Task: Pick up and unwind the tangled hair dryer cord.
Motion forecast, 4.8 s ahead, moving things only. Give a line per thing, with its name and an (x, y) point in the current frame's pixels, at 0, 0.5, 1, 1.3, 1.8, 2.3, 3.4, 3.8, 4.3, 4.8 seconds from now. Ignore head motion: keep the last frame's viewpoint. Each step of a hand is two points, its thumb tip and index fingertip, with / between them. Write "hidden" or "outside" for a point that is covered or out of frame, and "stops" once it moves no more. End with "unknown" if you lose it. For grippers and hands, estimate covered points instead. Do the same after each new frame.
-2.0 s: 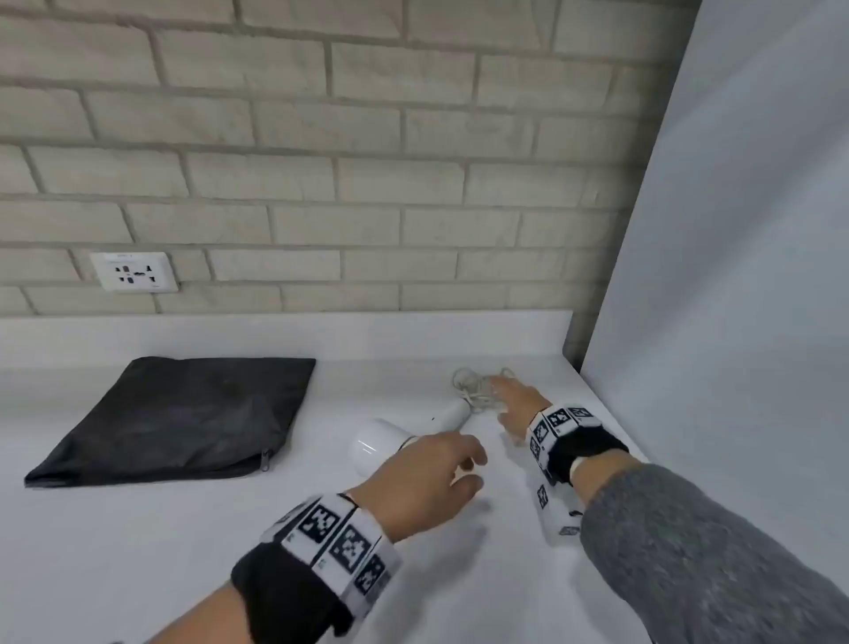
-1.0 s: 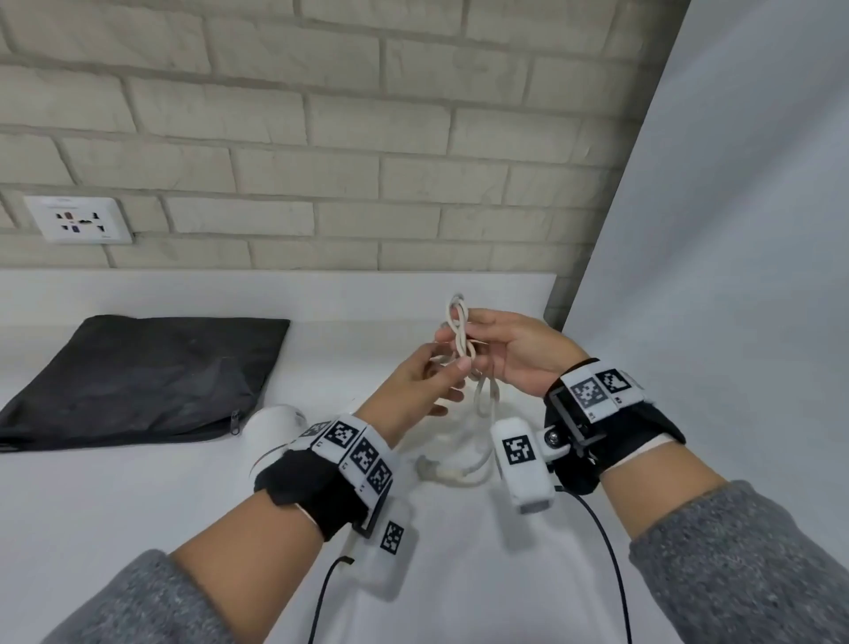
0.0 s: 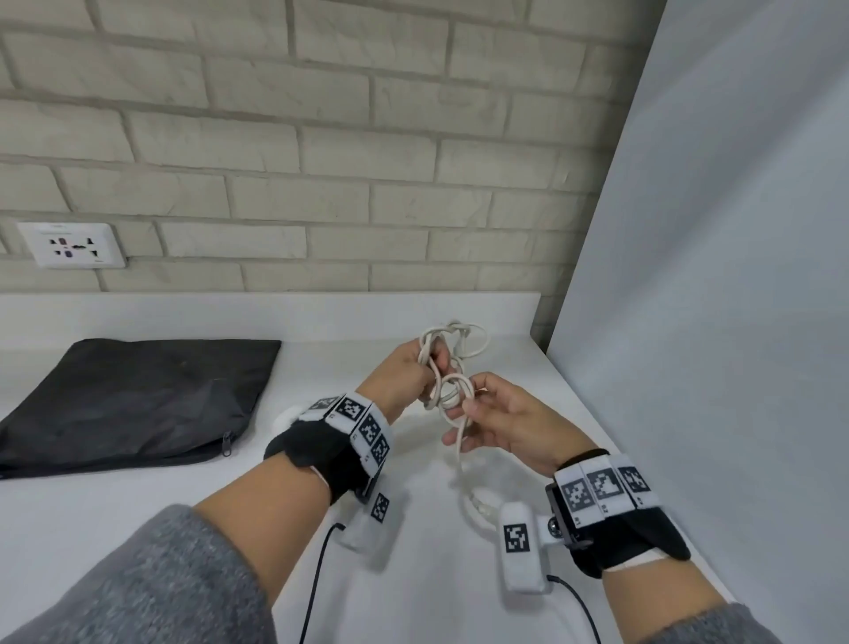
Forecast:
white hair dryer with cord: (450, 385) (457, 350) (415, 350) (396, 361) (396, 352) (394, 375) (386, 441) (398, 432) (387, 429) (384, 403)
left hand: (431, 387)/(445, 369) (443, 319)/(451, 291) (376, 306)/(379, 317) (370, 309)/(396, 336) (349, 307)/(362, 329) (403, 330)/(410, 340) (402, 359)/(401, 382) (410, 354)/(404, 367) (400, 342)/(397, 360) (351, 316)/(353, 332)
right hand: (458, 401)/(455, 399) (472, 354)/(476, 350) (457, 343)/(455, 359) (440, 353)/(435, 369) (451, 344)/(446, 325) (442, 345)/(428, 301) (397, 420)/(394, 394) (427, 365)/(427, 381) (407, 383)/(421, 379) (461, 354)/(451, 372)

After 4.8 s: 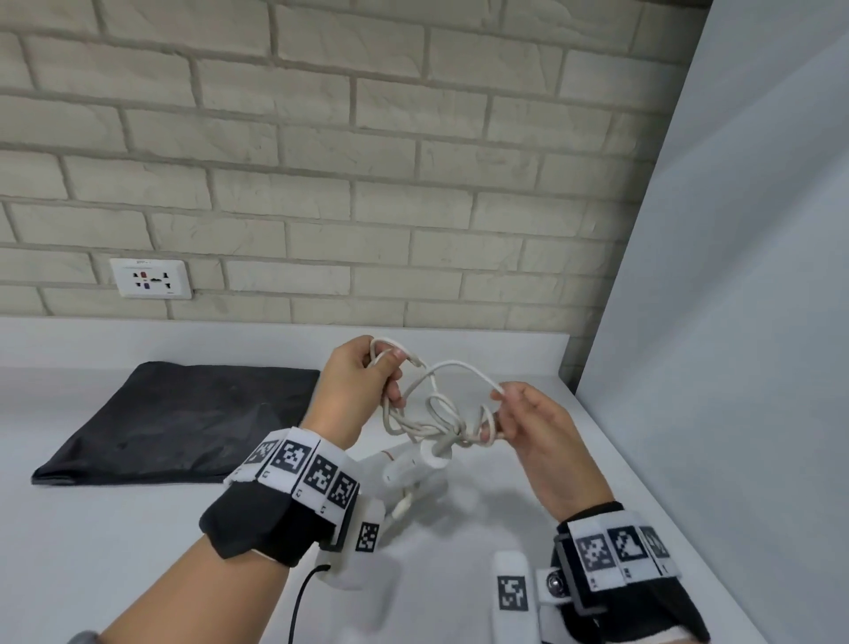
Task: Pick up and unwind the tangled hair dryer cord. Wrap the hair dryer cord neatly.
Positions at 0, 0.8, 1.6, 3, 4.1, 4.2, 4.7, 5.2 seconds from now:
white hair dryer with cord: (434, 428) (424, 419) (404, 471) (451, 497) (454, 498) (461, 501) (450, 505) (452, 476)
left hand: (398, 350)/(399, 364) (382, 335)/(393, 350) (394, 397)/(414, 391) (461, 398)/(467, 401) (437, 361)/(452, 371) (465, 376)/(460, 391) (484, 394)/(460, 430) (412, 379)/(395, 389)
right hand: (502, 388)/(490, 404) (547, 396)/(530, 389) (583, 356)/(572, 371) (497, 388)/(487, 378) (516, 387)/(503, 397) (502, 392)/(488, 401) (484, 410)/(495, 383) (534, 435)/(538, 420)

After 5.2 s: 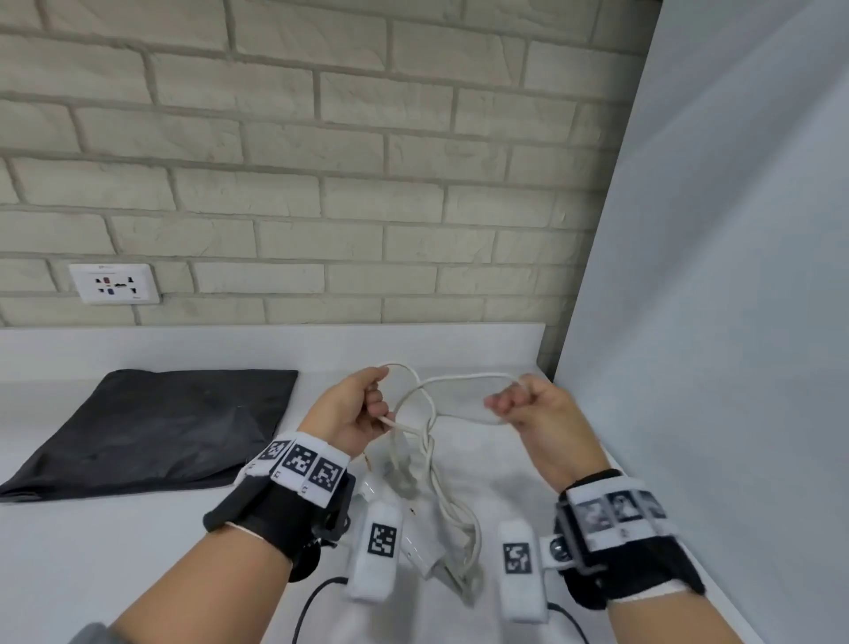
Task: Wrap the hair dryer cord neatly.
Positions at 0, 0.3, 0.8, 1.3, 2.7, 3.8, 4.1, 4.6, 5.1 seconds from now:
white hair dryer with cord: (428, 467) (403, 469) (387, 467) (408, 494) (425, 467) (430, 484) (445, 481) (430, 482) (425, 457)
left hand: (387, 374)/(368, 384) (367, 365)/(353, 377) (378, 335)/(354, 366) (413, 350)/(422, 378) (319, 332)/(336, 349) (403, 369)/(413, 381) (478, 423)/(460, 397) (442, 397)/(443, 430) (371, 381)/(380, 409)
right hand: (508, 423)/(510, 407) (551, 373)/(532, 385) (524, 389)/(511, 383) (417, 377)/(417, 379) (520, 378)/(509, 401) (517, 369)/(516, 389) (513, 347)/(511, 380) (428, 440)/(439, 452) (555, 366)/(572, 394)

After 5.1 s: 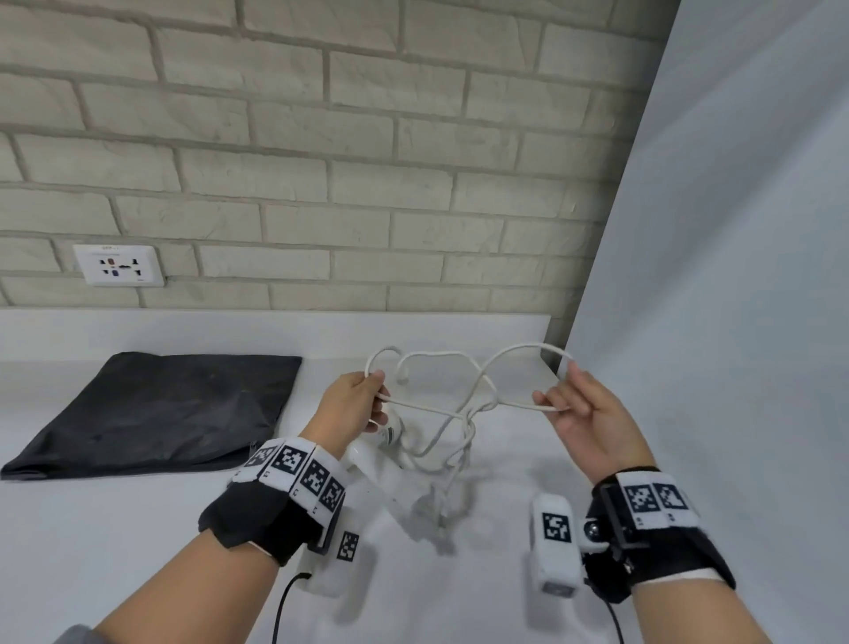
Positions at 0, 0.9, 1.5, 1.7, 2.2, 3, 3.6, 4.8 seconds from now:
white hair dryer with cord: (431, 445) (411, 452) (384, 434) (381, 432) (416, 455) (418, 436) (424, 440) (458, 468)
left hand: (378, 368)/(386, 396) (379, 356)/(388, 386) (358, 361)/(366, 393) (360, 349)/(371, 379) (413, 357)/(420, 392) (373, 356)/(384, 385) (307, 349)/(325, 373) (441, 326)/(448, 343)
right hand: (564, 357)/(581, 385) (467, 423)/(423, 407) (540, 339)/(534, 348) (561, 358)/(559, 368) (411, 418)/(411, 380) (467, 379)/(466, 389) (543, 421)/(537, 419) (487, 378)/(527, 318)

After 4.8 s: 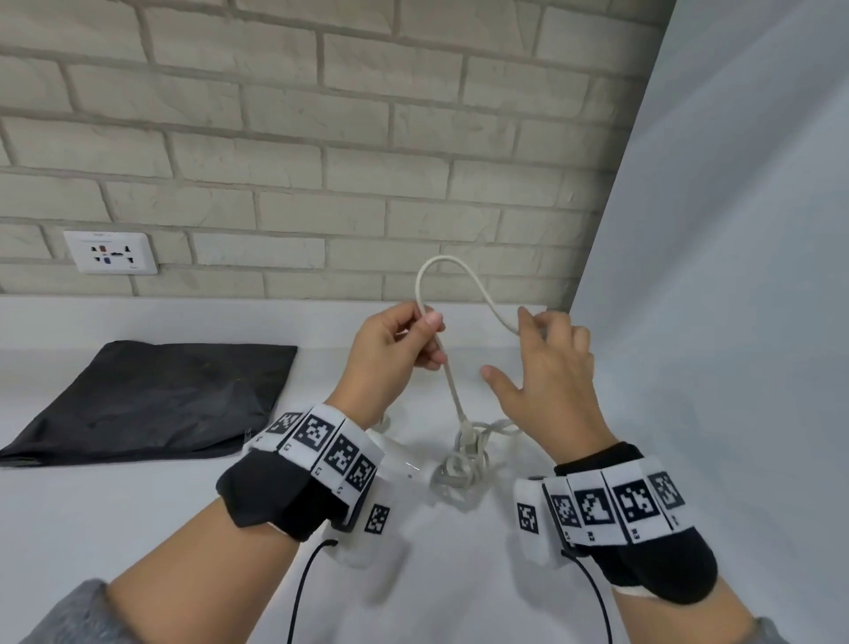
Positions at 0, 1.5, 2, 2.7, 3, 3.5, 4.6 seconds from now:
white hair dryer with cord: (451, 454) (411, 423) (433, 427) (433, 402) (435, 432) (434, 450) (428, 425)
left hand: (434, 313)/(442, 331) (421, 353)/(412, 370) (423, 369)/(421, 377) (391, 335)/(390, 353) (433, 356)/(438, 370) (473, 407)/(466, 411) (447, 383)/(431, 407)
right hand: (481, 365)/(521, 306) (450, 405)/(441, 412) (461, 365)/(470, 391) (493, 347)/(483, 350) (453, 335)/(454, 360) (447, 344)/(464, 371) (516, 323)/(513, 342)

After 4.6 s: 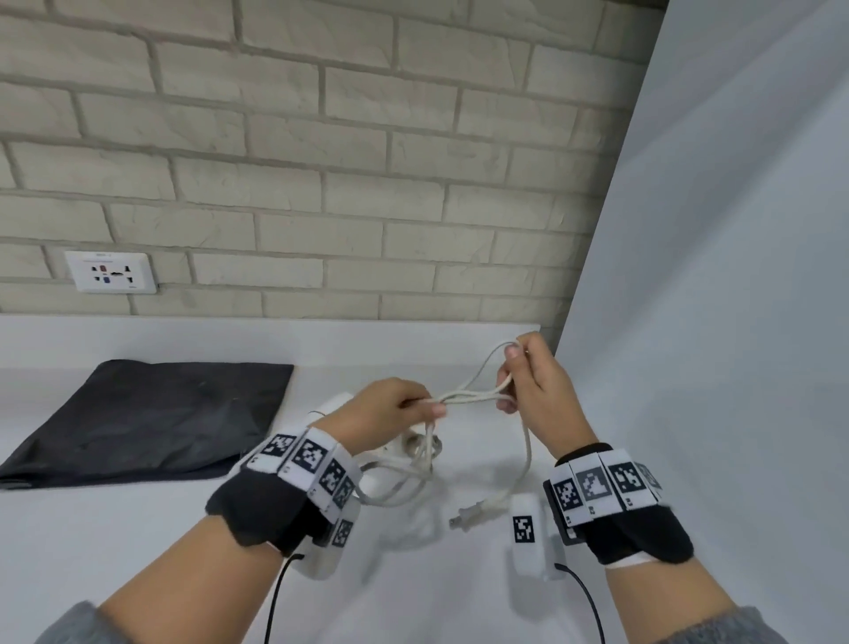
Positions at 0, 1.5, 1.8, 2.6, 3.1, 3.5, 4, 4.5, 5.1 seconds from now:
white hair dryer with cord: (424, 445) (443, 398) (440, 399) (419, 389) (386, 421) (391, 410) (393, 429) (379, 437) (381, 433)
left hand: (443, 402)/(428, 426) (418, 382)/(416, 428) (450, 373)/(445, 387) (435, 370)/(409, 372) (386, 371)/(393, 391) (356, 367)/(365, 361) (367, 340)/(375, 351) (360, 334)/(372, 339) (364, 355)/(375, 354)
right hand: (510, 344)/(507, 362) (537, 303)/(522, 316) (529, 304)/(512, 316) (461, 286)/(442, 293) (403, 394)/(394, 375) (523, 389)/(520, 381) (521, 386)/(515, 332) (399, 420)/(418, 392) (407, 415)/(397, 420)

